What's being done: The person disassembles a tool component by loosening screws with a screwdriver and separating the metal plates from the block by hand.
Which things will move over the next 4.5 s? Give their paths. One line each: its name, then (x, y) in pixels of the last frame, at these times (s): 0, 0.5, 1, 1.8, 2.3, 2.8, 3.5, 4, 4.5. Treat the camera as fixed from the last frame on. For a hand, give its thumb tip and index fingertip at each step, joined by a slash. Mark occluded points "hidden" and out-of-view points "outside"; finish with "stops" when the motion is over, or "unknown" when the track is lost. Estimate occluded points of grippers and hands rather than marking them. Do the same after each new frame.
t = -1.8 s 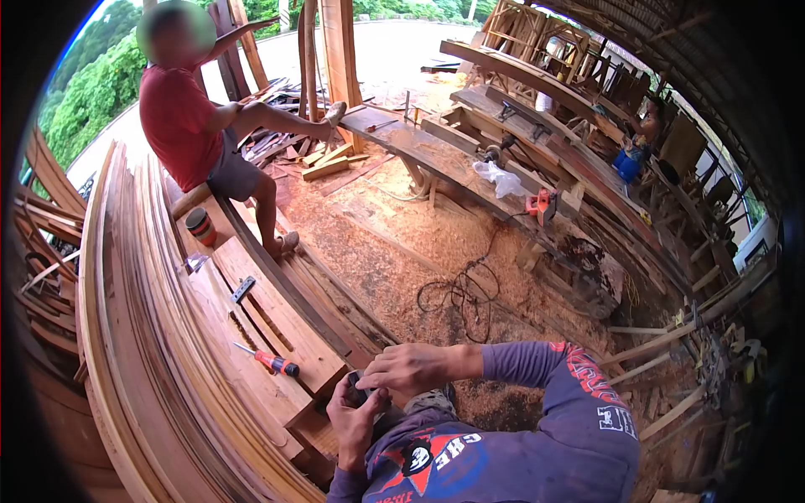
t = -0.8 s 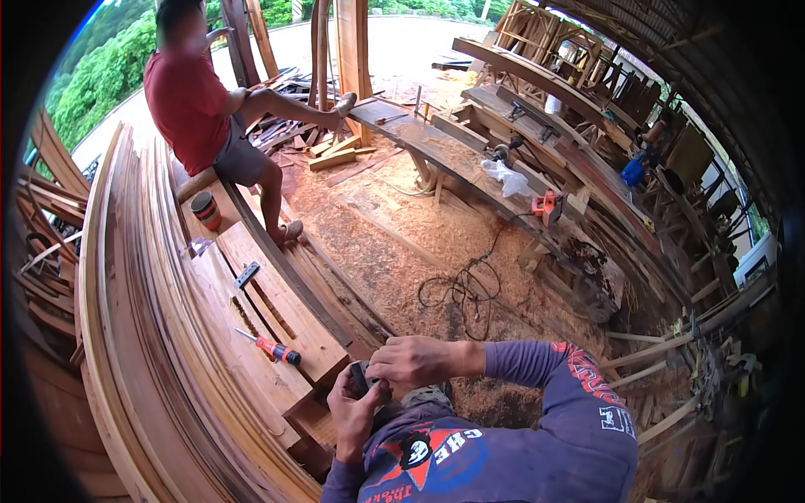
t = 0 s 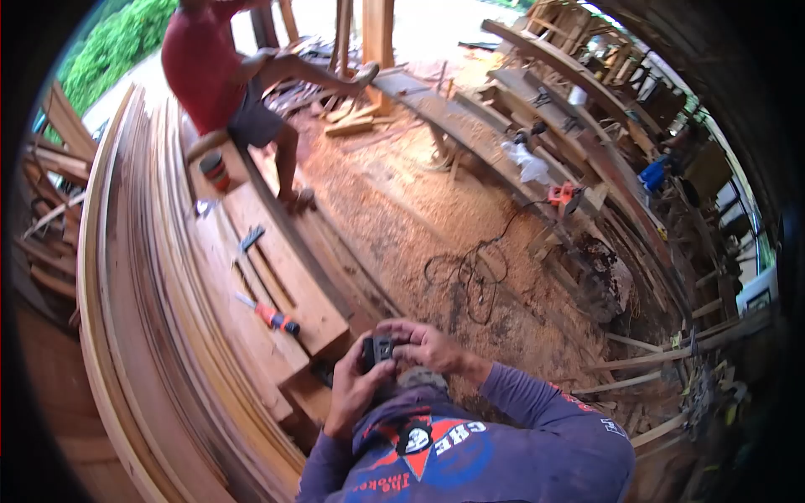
dark block with slotted metal plate: (379, 352) (374, 348) (361, 352) (348, 357) (350, 364) (352, 369) (309, 382) (257, 391) (261, 327)
orange-handled screwdriver: (265, 313) (265, 313) (265, 313) (265, 313) (265, 313) (265, 313) (265, 313) (260, 314) (347, 242)
left hand: (394, 362)/(382, 334) (388, 354)/(379, 334) (372, 359)/(362, 336) (357, 364)/(350, 347) (368, 368)/(353, 352) (375, 375)/(358, 355) (324, 385)/(306, 372) (264, 384)/(251, 378) (280, 321)/(255, 307)
right hand: (394, 353)/(378, 328) (390, 345)/(379, 327) (377, 349)/(366, 333) (361, 353)/(348, 340) (368, 354)/(354, 338) (370, 367)/(372, 359) (306, 323)/(300, 313) (269, 329)/(273, 317) (325, 261)/(324, 250)

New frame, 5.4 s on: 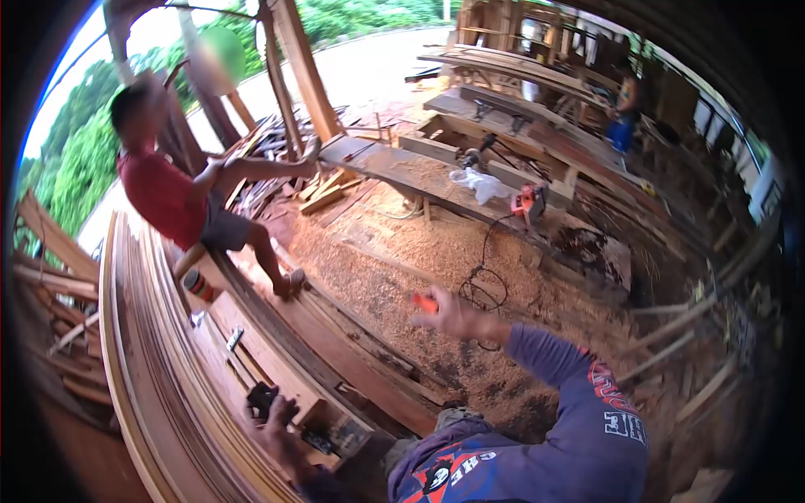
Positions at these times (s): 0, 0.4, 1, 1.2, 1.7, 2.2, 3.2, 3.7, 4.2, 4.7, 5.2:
dark block with slotted metal plate: (264, 402) (300, 395) (278, 403) (277, 403) (279, 407) (280, 414) (290, 427) (295, 429) (298, 432) (279, 442) (270, 430)
orange-handled screwdriver: (424, 303) (419, 360) (314, 400) (313, 401) (310, 400) (327, 410) (337, 433) (341, 433) (339, 435) (320, 437) (326, 429)
left hand: (278, 398)/(262, 387) (311, 394)/(302, 379) (292, 405)/(281, 393) (290, 401)/(281, 392) (293, 407)/(279, 395) (289, 412)/(271, 402) (298, 425)/(282, 412) (302, 428)/(289, 415) (304, 433)/(288, 416) (288, 439)/(270, 421) (283, 426)/(258, 412)
right hand: (415, 316)/(425, 299) (423, 380)/(421, 351) (349, 407)/(309, 396) (347, 410)/(311, 397) (338, 409)/(313, 398) (329, 405)/(346, 403) (355, 433)/(357, 447) (354, 446)/(347, 428) (346, 440)/(344, 427) (340, 440)/(317, 429) (328, 428)/(330, 436)

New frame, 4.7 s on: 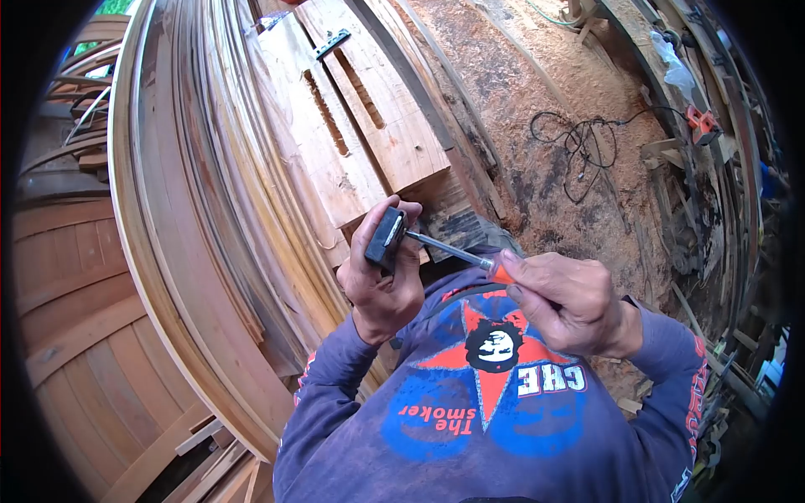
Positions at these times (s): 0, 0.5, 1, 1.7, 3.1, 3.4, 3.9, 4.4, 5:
dark block with slotted metal plate: (386, 239) (369, 208) (371, 220) (386, 208) (410, 206) stops
orange-handled screwdriver: (494, 269) (489, 244) (417, 129) (461, 148) (414, 152) (411, 166) (422, 166) (494, 179) (489, 193)
left hand: (402, 235)/(387, 197) (400, 207)/(355, 167) (336, 203)/(357, 185) (374, 201)/(404, 185) (373, 171)/(412, 159) (383, 173)/(413, 163) (369, 169)/(414, 154) (361, 174)/(399, 167) (363, 172)/(396, 165)
right hand: (522, 286)/(506, 256) (505, 252)/(482, 256) (410, 139)/(424, 139) (433, 165)/(434, 167) (408, 166)/(415, 157) (410, 175)/(412, 168) (409, 177)/(410, 167) (451, 189)/(446, 189) (451, 205)/(449, 207)

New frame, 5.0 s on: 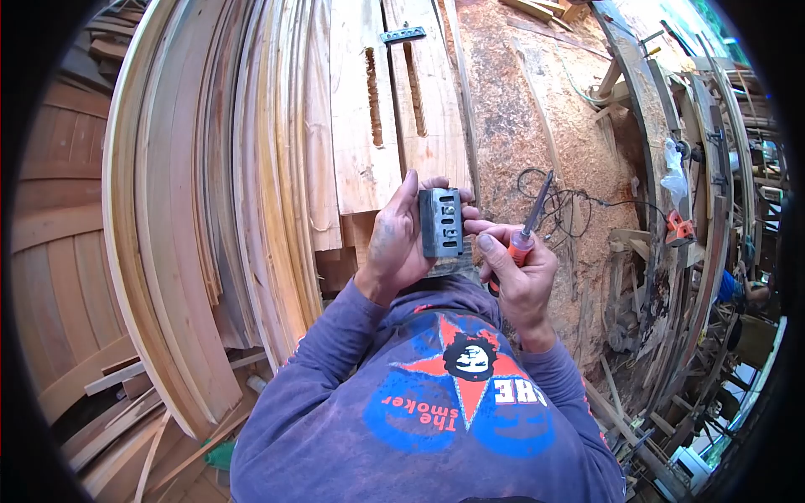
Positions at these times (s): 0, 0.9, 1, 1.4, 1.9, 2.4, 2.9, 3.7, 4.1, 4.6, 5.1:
dark block with slotted metal plate: (441, 223) (448, 230) (447, 230) (451, 232) (452, 229) (437, 234) (427, 236) (400, 215) (390, 208) (402, 211) (414, 212)
orange-handled screwdriver: (522, 239) (500, 233) (497, 237) (498, 227) (503, 218) (497, 265) (501, 267) (439, 245) (429, 235) (445, 240) (472, 216)
left hand: (405, 173)/(445, 181) (430, 189)/(452, 186) (426, 188)/(450, 188) (457, 211)/(459, 193) (463, 231)/(460, 189) (445, 241)/(445, 179) (451, 236)/(443, 212) (425, 206)/(417, 192) (409, 195)/(403, 186) (416, 194)/(417, 184) (426, 194)/(426, 187)
right hand: (487, 237)/(481, 237) (471, 239)/(471, 238) (469, 244)/(471, 240) (469, 243)/(477, 240) (469, 242)/(484, 237) (466, 252)/(480, 239) (462, 254)/(479, 247) (431, 238)/(437, 216) (428, 232)/(430, 203) (440, 232)/(439, 210) (448, 222)/(447, 205)

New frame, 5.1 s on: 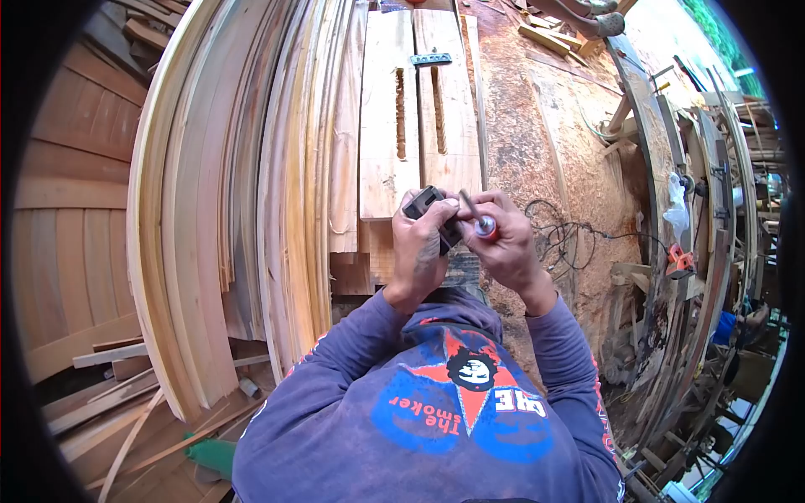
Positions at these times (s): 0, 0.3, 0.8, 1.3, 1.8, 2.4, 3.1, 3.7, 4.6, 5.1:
dark block with slotted metal plate: (433, 218) (437, 218) (433, 215) (435, 213) (441, 214) (442, 213) (437, 211) (423, 204) (436, 202) (452, 186)
orange-handled screwdriver: (484, 225) (491, 221) (492, 206) (488, 212) (486, 234) (474, 248) (466, 242) (500, 237) (491, 234) (508, 229)
left hand: (445, 202)/(445, 196) (450, 203)/(452, 199) (451, 204)/(443, 198) (457, 205)/(443, 200) (459, 202)/(453, 197) (460, 201)/(455, 198) (451, 198)/(451, 194) (413, 178)/(428, 176) (419, 167)/(442, 170) (448, 178)/(460, 158)
right hand: (463, 229)/(462, 214) (466, 230)/(464, 218) (462, 224)/(466, 218) (464, 227)/(468, 221) (468, 234)/(471, 219) (469, 240)/(471, 223) (466, 233)/(471, 224) (460, 236)/(474, 211) (455, 233)/(470, 203) (474, 222)/(480, 203)

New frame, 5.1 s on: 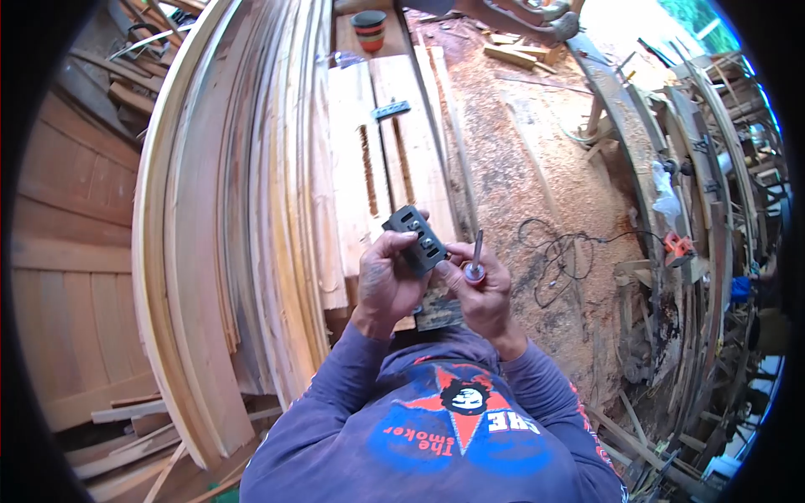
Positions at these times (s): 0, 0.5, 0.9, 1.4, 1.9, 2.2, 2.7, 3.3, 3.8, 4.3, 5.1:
dark block with slotted metal plate: (415, 240) (442, 237) (454, 252) (455, 254) (447, 241) (421, 214) (393, 222) (393, 231) (399, 235) (416, 241) (415, 235)
orange-handled screwdriver: (474, 270) (523, 240) (491, 256) (487, 257) (496, 242) (664, 100) (522, 244) (476, 239) (491, 208) (440, 283) (433, 278)
left hand: (409, 234)/(419, 212) (446, 238)/(437, 206) (452, 251)/(434, 209) (454, 254)/(441, 212) (437, 239)/(435, 209) (413, 213)/(415, 196) (392, 226)/(371, 212) (396, 236)/(368, 230) (394, 236)/(379, 223) (416, 240)/(396, 233) (421, 236)/(410, 202)
right hand: (441, 270)/(445, 250) (485, 239)/(496, 206) (461, 301)/(468, 184) (460, 296)/(464, 185) (464, 272)/(488, 161) (631, 94)/(629, 61) (548, 276)/(534, 234) (536, 262)/(503, 240) (520, 244)/(518, 212) (459, 263)/(463, 248) (461, 254)/(469, 243)

